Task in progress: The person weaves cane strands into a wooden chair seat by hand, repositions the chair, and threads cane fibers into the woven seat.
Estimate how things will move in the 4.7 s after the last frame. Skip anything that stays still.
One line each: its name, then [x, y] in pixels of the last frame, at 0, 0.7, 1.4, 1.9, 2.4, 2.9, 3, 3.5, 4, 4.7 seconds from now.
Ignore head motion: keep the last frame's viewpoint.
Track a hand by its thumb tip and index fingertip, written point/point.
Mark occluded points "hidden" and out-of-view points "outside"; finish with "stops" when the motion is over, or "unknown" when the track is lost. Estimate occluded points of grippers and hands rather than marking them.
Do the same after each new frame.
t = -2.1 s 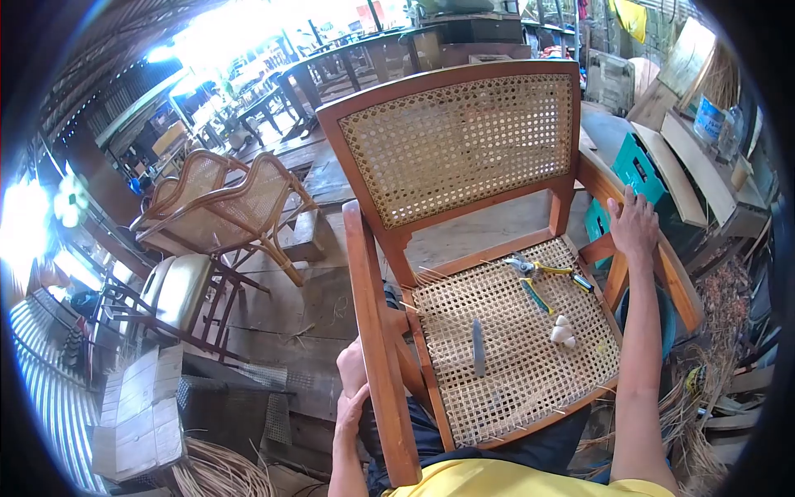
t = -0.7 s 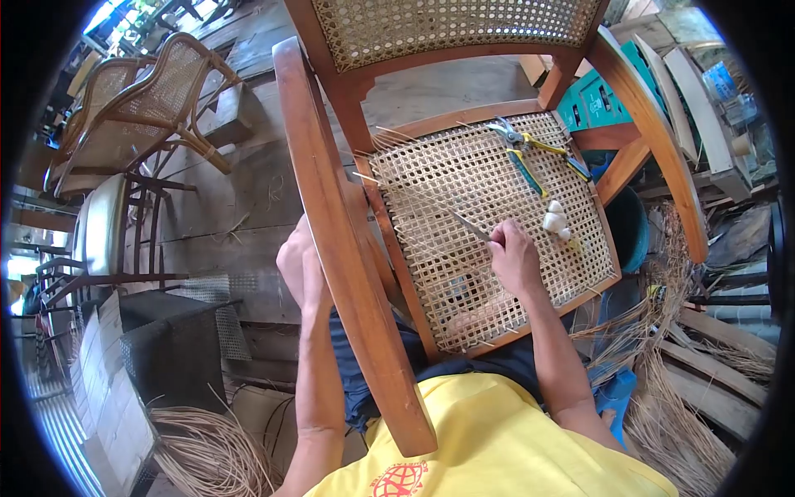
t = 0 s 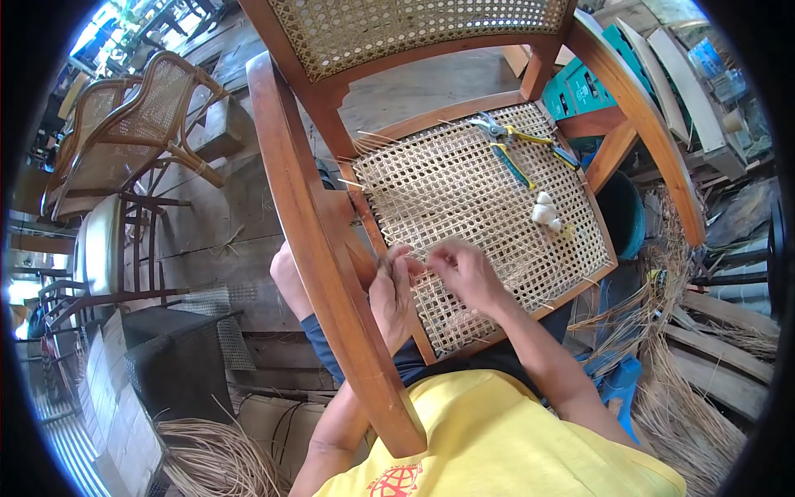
small metal knife blade: [410, 258] hidden hidden hidden hidden hidden hidden hidden hidden [393, 117]
thin cane strand: [352, 184] [425, 190] [424, 201] [404, 200] [409, 199] [401, 187] [413, 179] [404, 193] [397, 194] [399, 190]
left hand: [400, 260]/[411, 252] [412, 144]/[408, 142] [394, 202]/[392, 206] [398, 193]/[385, 200] [394, 148]/[377, 161] [381, 161]/[375, 167] [385, 175]/[379, 180] [384, 200]/[378, 199] [392, 197]/[383, 195] [411, 122]/[392, 132]
right hand: [434, 264]/[435, 261] [434, 167]/[434, 174] [444, 193]/[444, 198] [420, 198]/[426, 203] [428, 203]/[425, 204] [416, 176]/[413, 181] [424, 167]/[420, 172] [430, 188]/[426, 191] [411, 190]/[417, 195] [421, 197]/[418, 197]

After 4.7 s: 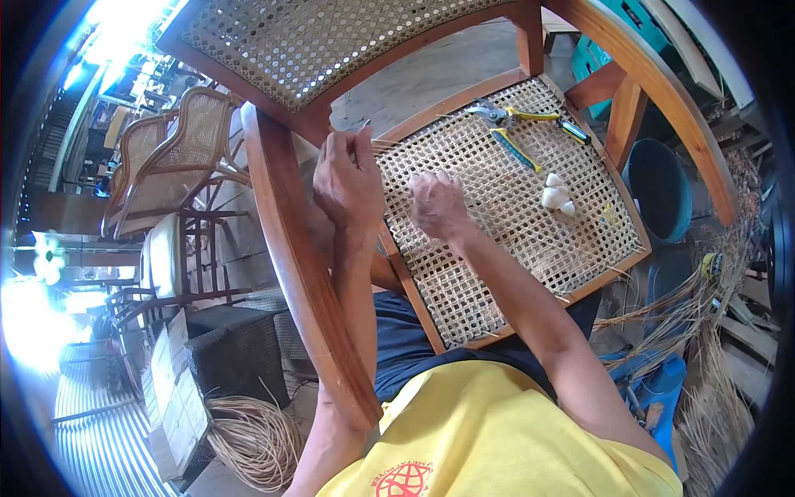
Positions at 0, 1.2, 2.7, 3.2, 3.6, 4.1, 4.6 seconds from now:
small metal knife blade: [363, 129] hidden hidden hidden hidden [343, 171] [338, 165]
thin cane strand: [405, 189] [403, 187] hidden [365, 197] [365, 194] [366, 175] [365, 175]
left hand: [366, 135]/[356, 146] [369, 185]/[361, 182] [407, 140]/[388, 148] [327, 287]/[334, 286] [332, 187]/[338, 187] [356, 175]/[357, 183] [354, 173]/[351, 178]
right hand: [421, 194]/[420, 194] [412, 180]/[422, 184] [403, 196]/[408, 188] [384, 191]/[388, 183] [369, 188]/[374, 185] [407, 183]/[414, 180] [381, 184]/[374, 182]

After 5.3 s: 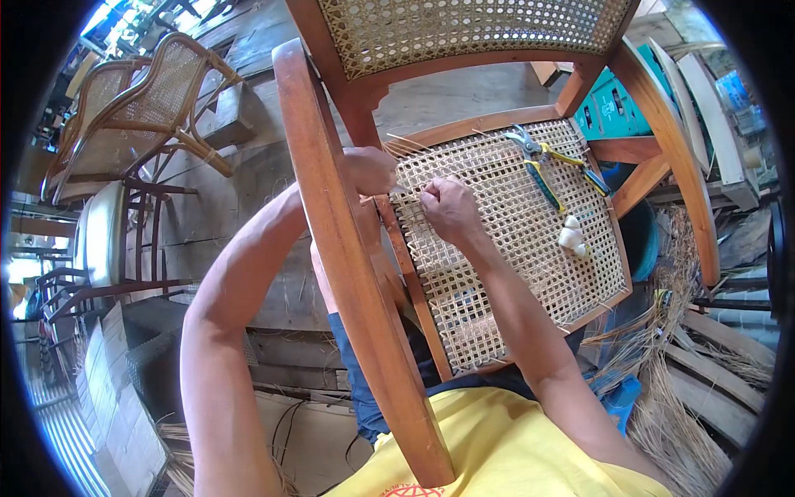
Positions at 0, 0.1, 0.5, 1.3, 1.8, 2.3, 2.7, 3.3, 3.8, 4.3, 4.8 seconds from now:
small metal knife blade: [395, 189] [395, 195] [396, 196] [398, 199] [377, 181] [355, 164] [371, 190] [380, 197] [384, 196] stops
thin cane strand: [411, 193] [411, 195] [416, 197] [410, 196] [405, 194] [382, 185] [387, 193] [396, 192] [402, 191] stops
left hand: [393, 179]/[380, 176] [387, 188]/[375, 183] [385, 194]/[387, 189] [403, 187]/[379, 195] [394, 190]/[379, 183] [333, 186]/[332, 174] [362, 180]/[355, 185] [376, 194]/[360, 192] [381, 192]/[370, 188] [385, 200]/[375, 194] [385, 192]/[373, 189]
right hand: [422, 195]/[428, 198] [428, 195]/[433, 199] [424, 198]/[433, 198] [412, 196]/[425, 195] [419, 200]/[419, 193] [405, 197]/[398, 184] [398, 201]/[395, 193] [405, 189]/[412, 187] [420, 194]/[432, 202] [414, 187]/[418, 191] [420, 196]/[427, 199]

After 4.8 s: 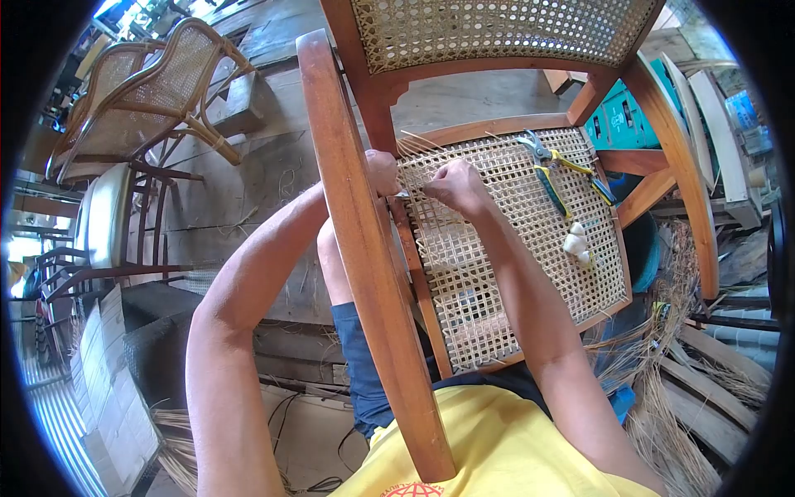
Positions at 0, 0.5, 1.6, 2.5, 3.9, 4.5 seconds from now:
yellow and green pruning shears: [548, 162] [548, 162] [548, 162] [548, 162] [404, 217] [504, 206]
thin cane strand: [415, 189] [409, 189] [405, 190] [386, 177] stops
left hand: [397, 188]/[384, 184] [396, 189]/[382, 185] [387, 187]/[371, 178] [377, 177]/[373, 180] [376, 170]/[379, 175] [373, 171]/[383, 176]
right hand: [431, 194]/[437, 198] [411, 191]/[420, 190] [422, 197]/[421, 192] [529, 195]/[563, 148] [397, 219]/[398, 224] [496, 231]/[522, 199]

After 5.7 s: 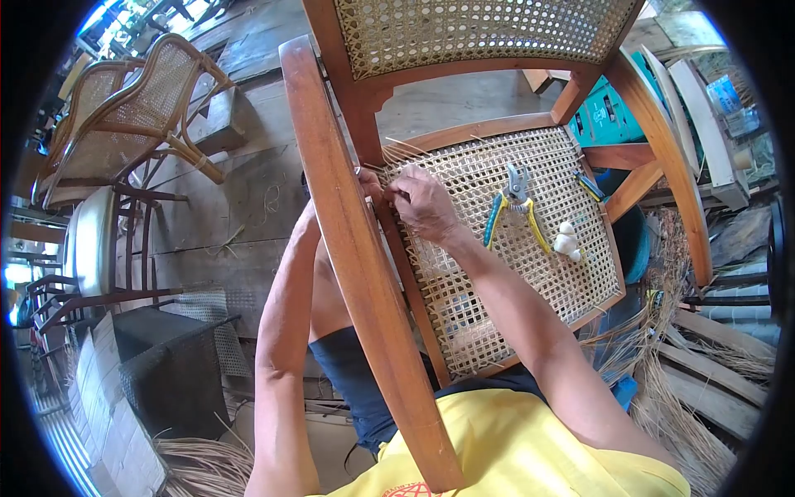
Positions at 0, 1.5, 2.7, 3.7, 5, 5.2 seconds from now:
left hand: [374, 184]/[374, 188] [351, 185]/[354, 190] [355, 190]/[356, 189] [341, 193]/[357, 194] unknown

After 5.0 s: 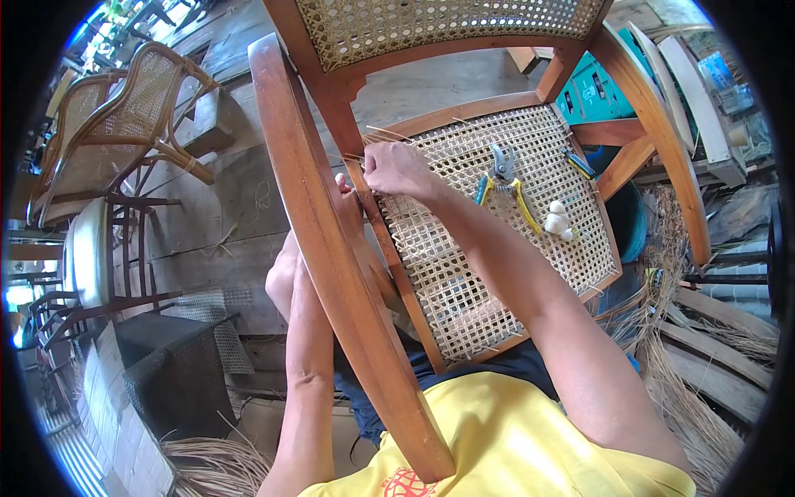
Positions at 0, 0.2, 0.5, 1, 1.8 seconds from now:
right hand: [373, 172]/[372, 170] [378, 175]/[375, 173] [372, 183]/[376, 184] [373, 186]/[374, 186] [364, 189]/[370, 186]

